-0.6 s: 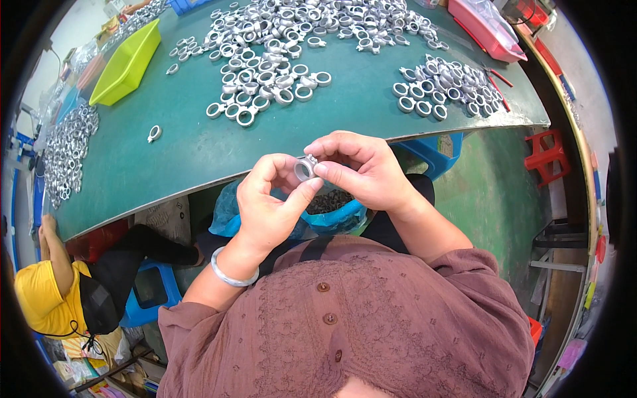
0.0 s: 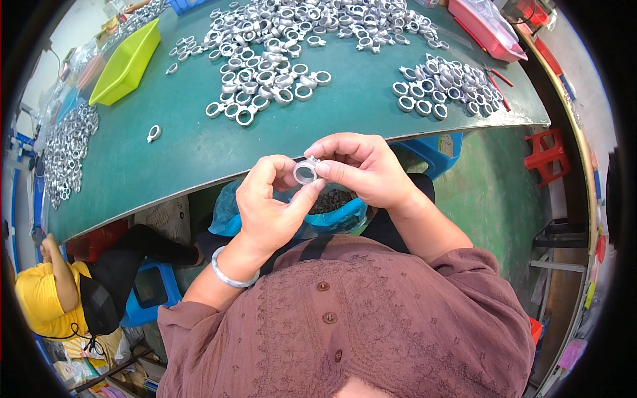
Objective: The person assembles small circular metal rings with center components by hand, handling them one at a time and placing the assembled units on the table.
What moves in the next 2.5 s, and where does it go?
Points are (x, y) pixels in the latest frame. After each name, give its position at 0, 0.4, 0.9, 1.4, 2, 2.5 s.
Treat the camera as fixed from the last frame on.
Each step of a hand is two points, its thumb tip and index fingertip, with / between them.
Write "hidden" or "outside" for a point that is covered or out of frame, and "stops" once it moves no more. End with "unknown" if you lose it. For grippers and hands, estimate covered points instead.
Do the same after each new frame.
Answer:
silver metal ring with tab: (306, 172) (307, 173) (310, 170) (306, 170) (286, 184) hidden
silver metal ring with tab: (285, 96) (285, 96) (285, 96) (285, 96) (284, 95) (278, 146)
left hand: (317, 182)/(296, 171) (318, 183)/(297, 171) (310, 183)/(298, 166) (312, 186)/(286, 150) (275, 163)/(292, 153) (289, 158)/(280, 132)
right hand: (322, 166)/(309, 155) (322, 165)/(309, 157) (324, 160)/(313, 154) (324, 171)/(313, 153) (287, 106)/(285, 94) (298, 159)/(293, 149)

